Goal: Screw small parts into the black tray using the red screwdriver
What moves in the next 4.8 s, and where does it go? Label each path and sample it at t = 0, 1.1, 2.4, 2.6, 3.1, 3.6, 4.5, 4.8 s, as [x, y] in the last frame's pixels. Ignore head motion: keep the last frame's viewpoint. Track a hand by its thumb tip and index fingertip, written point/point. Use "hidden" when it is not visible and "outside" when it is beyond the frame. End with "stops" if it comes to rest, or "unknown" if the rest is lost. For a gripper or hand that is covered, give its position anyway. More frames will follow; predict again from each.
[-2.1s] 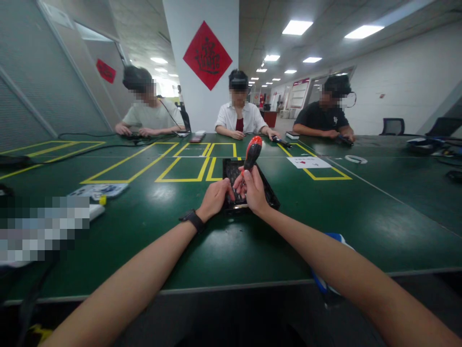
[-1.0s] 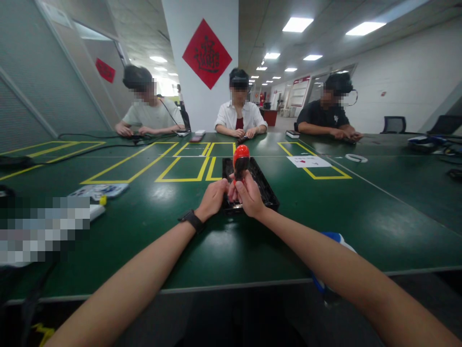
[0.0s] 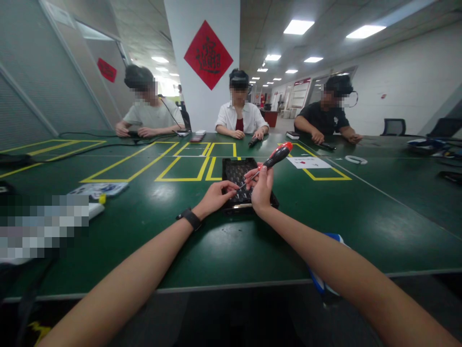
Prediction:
red and black screwdriver: [271, 160] [258, 158] [253, 158] [258, 158] [269, 162] [276, 157] [257, 158] [253, 158]
left hand: [236, 192]/[239, 189] [233, 190]/[237, 192] [230, 182]/[233, 203] [228, 180]/[233, 198] unknown
right hand: [266, 167]/[259, 166] [253, 170]/[246, 168] [249, 167]/[244, 170] [253, 166]/[247, 168] [269, 169]/[271, 171] [276, 158]/[271, 164] [249, 167]/[249, 168] [246, 166]/[241, 169]

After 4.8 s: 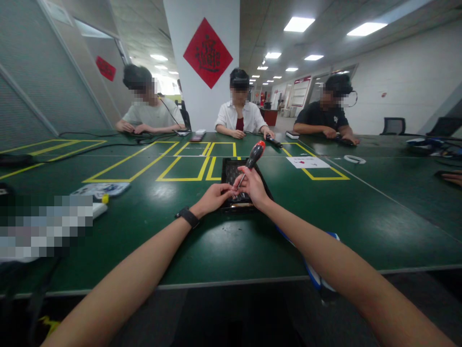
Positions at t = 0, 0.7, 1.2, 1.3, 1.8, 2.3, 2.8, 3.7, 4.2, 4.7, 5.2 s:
red and black screwdriver: [253, 159] [254, 158] [254, 158] [254, 159] [252, 160] [254, 160] [254, 160] [267, 176] stops
left hand: [237, 192]/[238, 195] [238, 192]/[239, 196] [237, 193]/[237, 194] [239, 195]/[236, 192] [237, 192]/[240, 192] [238, 194]/[239, 194] [238, 194]/[237, 192] [223, 189]/[226, 183] stops
right hand: [245, 167]/[241, 169] [247, 168]/[241, 170] [246, 168]/[241, 169] [246, 168]/[241, 169] [246, 168]/[240, 170] [246, 168]/[240, 169] [247, 168]/[241, 168] [267, 181]/[271, 177] [251, 188]/[250, 187] [244, 192]/[243, 191] [248, 199]/[245, 198]

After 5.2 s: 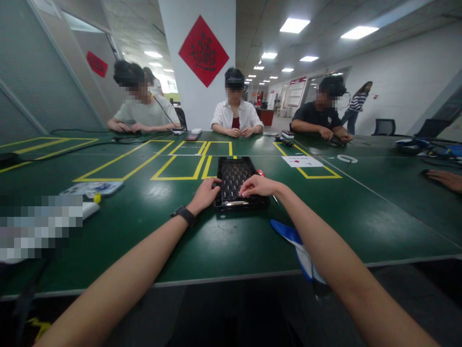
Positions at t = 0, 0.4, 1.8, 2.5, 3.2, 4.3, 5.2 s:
red and black screwdriver: [261, 174] [261, 174] [261, 174] [261, 174] [272, 167] [263, 149] [259, 153]
left hand: [218, 187]/[221, 182] [218, 187]/[221, 182] [218, 187]/[222, 182] [218, 187]/[221, 183] [219, 185]/[221, 183] [247, 172]/[246, 180] [250, 190]/[247, 190]
right hand: [243, 197]/[240, 196] [242, 198]/[240, 198] [243, 200]/[239, 198] [244, 183]/[241, 184] [267, 162]/[262, 172] [256, 155]/[252, 159] [254, 164]/[250, 162]

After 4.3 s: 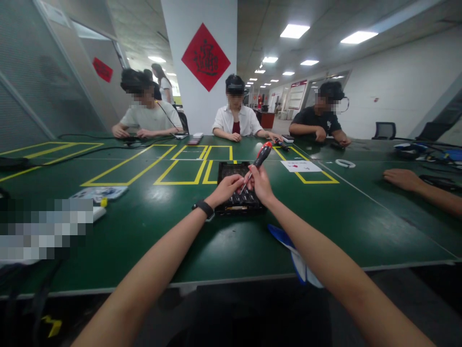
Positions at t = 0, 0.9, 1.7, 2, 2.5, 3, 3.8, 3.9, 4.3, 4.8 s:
red and black screwdriver: [260, 159] [256, 162] [256, 162] [254, 162] [252, 163] [254, 162] [252, 162] [251, 163] [255, 161] [256, 163]
left hand: [245, 180]/[245, 186] [248, 197]/[245, 196] stops
right hand: [254, 164]/[250, 167] [252, 172]/[248, 170] stops

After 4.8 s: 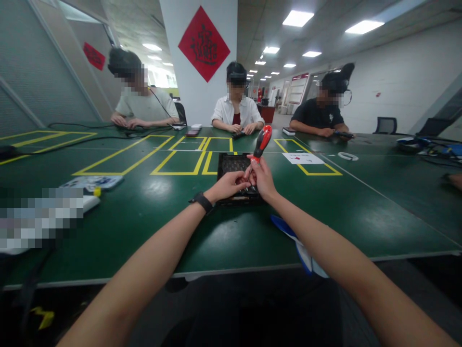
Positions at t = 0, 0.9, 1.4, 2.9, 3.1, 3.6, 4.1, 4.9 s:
red and black screwdriver: [261, 147] [261, 148] [259, 147] [260, 147] [259, 146] [256, 146] [259, 147] [278, 157]
left hand: [251, 185]/[248, 185] [249, 186]/[245, 186] [250, 187]/[244, 186] [248, 188]/[246, 186] [248, 187]/[249, 187] [248, 188]/[249, 187] [248, 189]/[244, 186] [223, 174]/[221, 170]
right hand: [254, 160]/[248, 157] [256, 158]/[251, 156] [255, 159]/[249, 157] [256, 158]/[250, 157] [256, 159]/[249, 158] [257, 159]/[251, 159] [255, 159]/[253, 159] [266, 156]/[266, 157]

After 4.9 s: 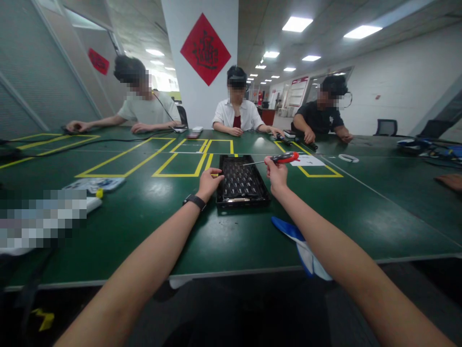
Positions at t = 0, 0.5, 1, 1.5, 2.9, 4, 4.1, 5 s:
red and black screwdriver: [278, 159] [260, 169] [268, 166] [268, 167] hidden [268, 160] [264, 160] [270, 156]
left hand: [223, 176]/[221, 172] [222, 178]/[222, 174] [220, 179]/[223, 176] [226, 177]/[228, 170] [234, 181]/[232, 174] [233, 182]/[233, 176] [233, 183]/[233, 175] [234, 174]/[235, 179]
right hand: [266, 158]/[266, 159] [253, 170]/[252, 167] [257, 166]/[258, 167] [261, 163]/[263, 169] unknown

